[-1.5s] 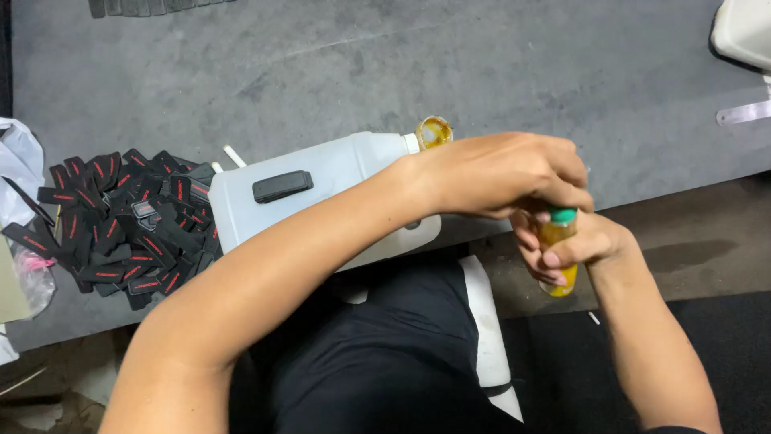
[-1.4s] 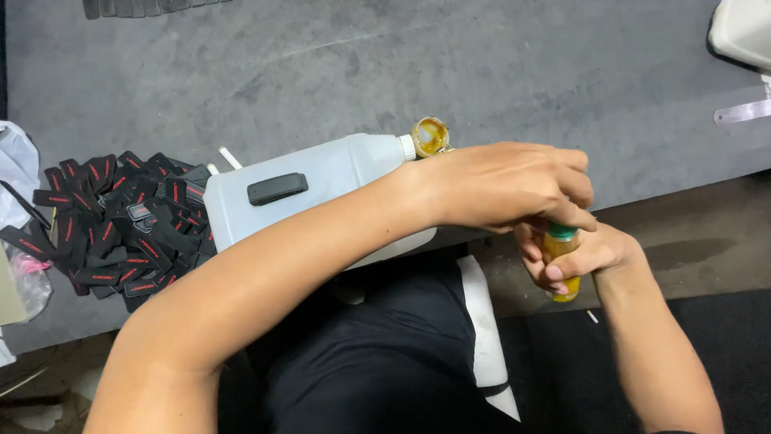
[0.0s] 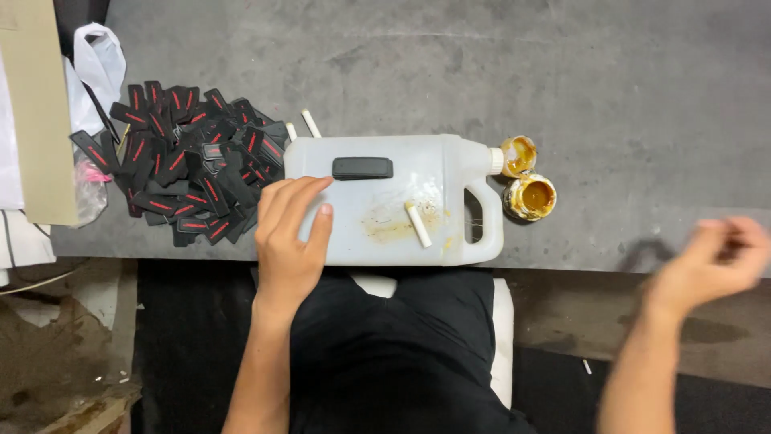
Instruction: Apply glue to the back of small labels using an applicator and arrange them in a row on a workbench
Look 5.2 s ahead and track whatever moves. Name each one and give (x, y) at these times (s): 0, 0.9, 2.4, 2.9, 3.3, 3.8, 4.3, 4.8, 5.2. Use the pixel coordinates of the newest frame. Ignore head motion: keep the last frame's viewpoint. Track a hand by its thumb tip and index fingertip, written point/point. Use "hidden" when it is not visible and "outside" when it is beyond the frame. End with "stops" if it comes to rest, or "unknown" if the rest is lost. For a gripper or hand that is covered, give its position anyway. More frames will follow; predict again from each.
white glue applicator stick: (418, 224) (552, 210) (546, 194) (581, 187) (556, 215) (690, 222) (399, 214) (385, 210) (355, 215)
black rectangular label: (363, 166) (385, 222) (390, 221) (389, 220) (388, 220) (389, 220) (387, 219) stops
left hand: (324, 200)/(326, 179) (380, 237)/(378, 208) (377, 232)/(375, 212) (374, 231)/(374, 212) (372, 233)/(373, 212) (375, 233)/(373, 213) (372, 231)/(365, 219) (361, 227)/(350, 219) (360, 227)/(349, 218)
right hand: (694, 225)/(696, 226) (563, 218)/(573, 211) (555, 191)/(561, 188) (608, 189)/(604, 189) (578, 214)/(571, 214) (701, 238)/(698, 229) (417, 224)/(413, 218) (411, 223)/(405, 221) (394, 226)/(385, 223)

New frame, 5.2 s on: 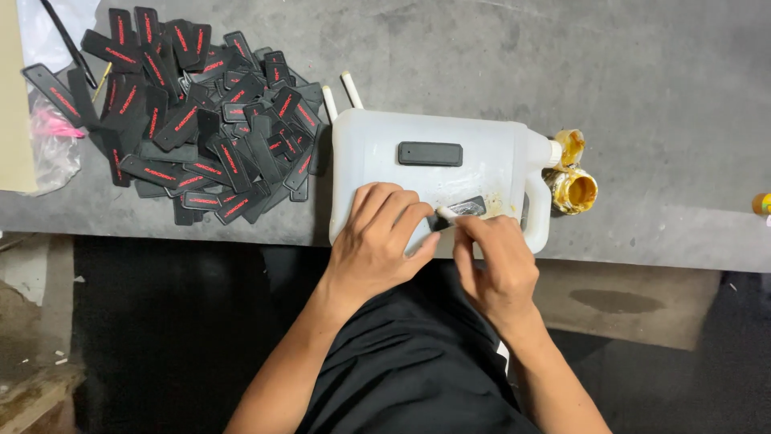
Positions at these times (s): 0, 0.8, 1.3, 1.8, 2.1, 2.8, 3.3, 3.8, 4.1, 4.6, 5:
white glue applicator stick: (449, 215) (500, 207) (495, 202) (494, 201) (496, 220) (482, 216) (460, 218) (446, 211) (434, 221) (440, 230) (446, 234)
left hand: (435, 224)/(428, 214) (436, 224)/(428, 217) (437, 225)/(429, 216) (437, 225)/(429, 216) (437, 226)/(429, 217) (414, 214)/(420, 199) stops
right hand: (469, 224)/(462, 221) (512, 214)/(503, 211) (509, 209)/(499, 206) (509, 208)/(498, 206) (510, 225)/(501, 224) (488, 232)/(480, 226) (468, 230)/(460, 224) (460, 225)/(448, 222) (455, 230)/(447, 229) (459, 242)/(450, 240) (466, 245)/(457, 242)

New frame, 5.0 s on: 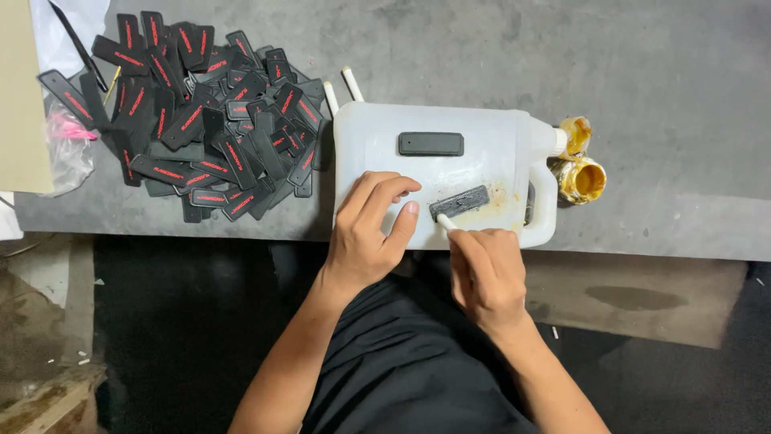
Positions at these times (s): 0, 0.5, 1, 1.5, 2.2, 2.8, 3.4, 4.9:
white glue applicator stick: (447, 223) (500, 204) (568, 213) (557, 204) (580, 133) (594, 117) outside outside
black rectangular label: (459, 204) (459, 204) (465, 204) (471, 207) outside outside outside outside
left hand: (412, 199)/(418, 188) (419, 202)/(424, 189) (444, 218)/(442, 206) (441, 211)/(447, 200) outside outside outside outside
right hand: (468, 234)/(458, 231) (510, 214)/(505, 211) (585, 217)/(580, 213) (571, 208)/(569, 202) (593, 138)/(591, 132) (608, 121)/(609, 115) outside outside

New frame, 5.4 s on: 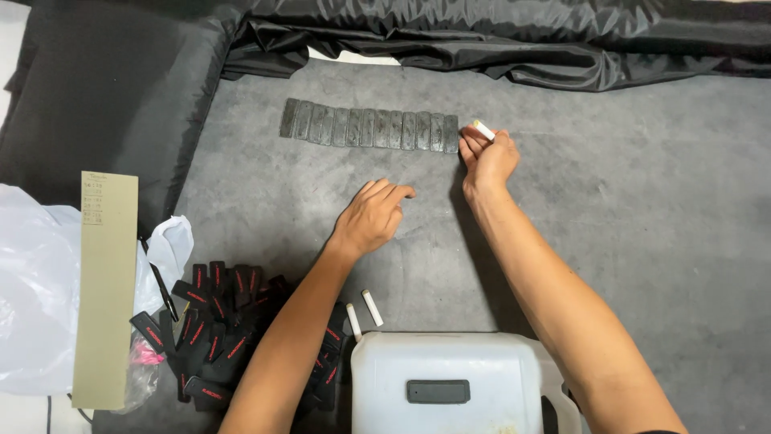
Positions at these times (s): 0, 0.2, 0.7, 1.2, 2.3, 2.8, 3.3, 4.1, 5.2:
white glue applicator stick: (483, 130) (482, 130) (563, 207) outside (623, 403) outside outside outside outside
black rectangular label: (437, 391) (437, 391) (437, 391) (439, 393) outside outside outside outside outside
left hand: (396, 206)/(413, 197) (396, 208)/(413, 197) (408, 227)/(417, 214) (425, 422)/(425, 394) outside outside outside outside outside
right hand: (506, 133)/(492, 133) (505, 133)/(492, 132) (583, 209)/(581, 205) outside (640, 407)/(645, 409) outside outside outside outside

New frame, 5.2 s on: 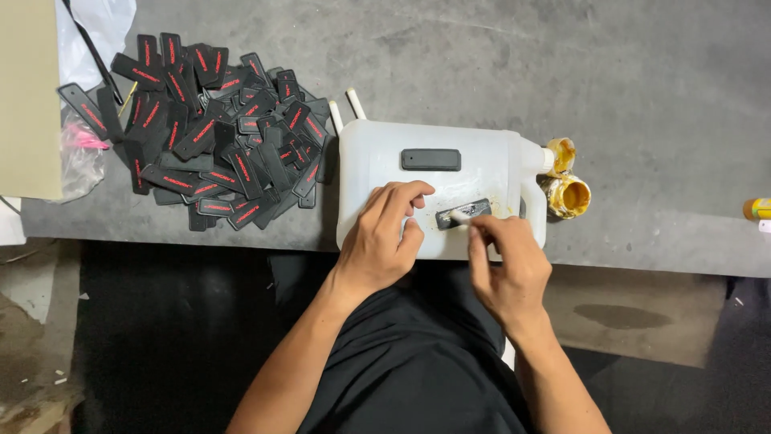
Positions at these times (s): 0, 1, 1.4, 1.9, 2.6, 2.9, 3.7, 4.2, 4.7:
white glue applicator stick: (463, 217) (458, 232) (491, 218) (470, 227) (501, 209) (497, 206) (497, 211) (503, 206) (499, 223)
left hand: (407, 216)/(430, 189) (399, 218)/(426, 187) (400, 218)/(427, 188) (440, 223)/(445, 204) (444, 223)/(441, 213) stops
right hand: (476, 225)/(471, 222) (476, 237)/(466, 236) (502, 227)/(494, 226) (489, 234)/(482, 233) (512, 218)/(507, 216) (506, 214)/(503, 211) (509, 218)/(503, 218) (516, 214)/(509, 213) (513, 229)/(505, 231)

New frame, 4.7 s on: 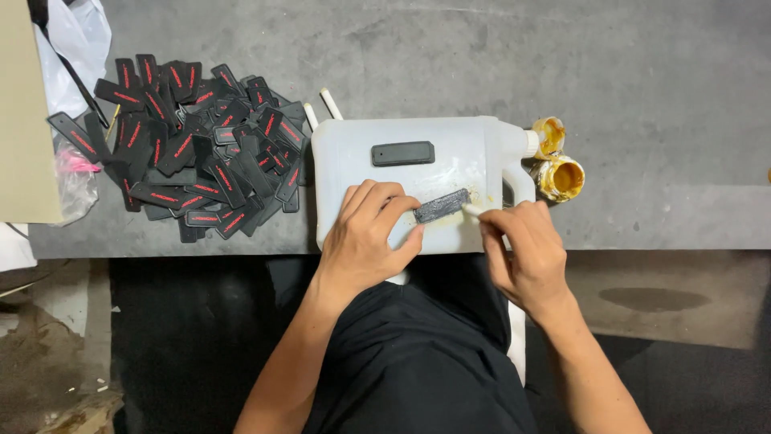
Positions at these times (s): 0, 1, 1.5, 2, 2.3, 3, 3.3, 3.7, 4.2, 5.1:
white glue applicator stick: (473, 211) (516, 245) (550, 211) (581, 77) outside outside outside outside outside outside
black rectangular label: (442, 206) (440, 202) (459, 134) outside outside outside outside outside outside outside
left hand: (421, 220)/(417, 207) (421, 217)/(423, 199) (444, 119)/(463, 106) outside outside outside outside outside stops
right hand: (489, 216)/(480, 219) (535, 252)/(532, 248) (567, 219)/(568, 209) (608, 54)/(597, 44) outside outside outside outside outside outside

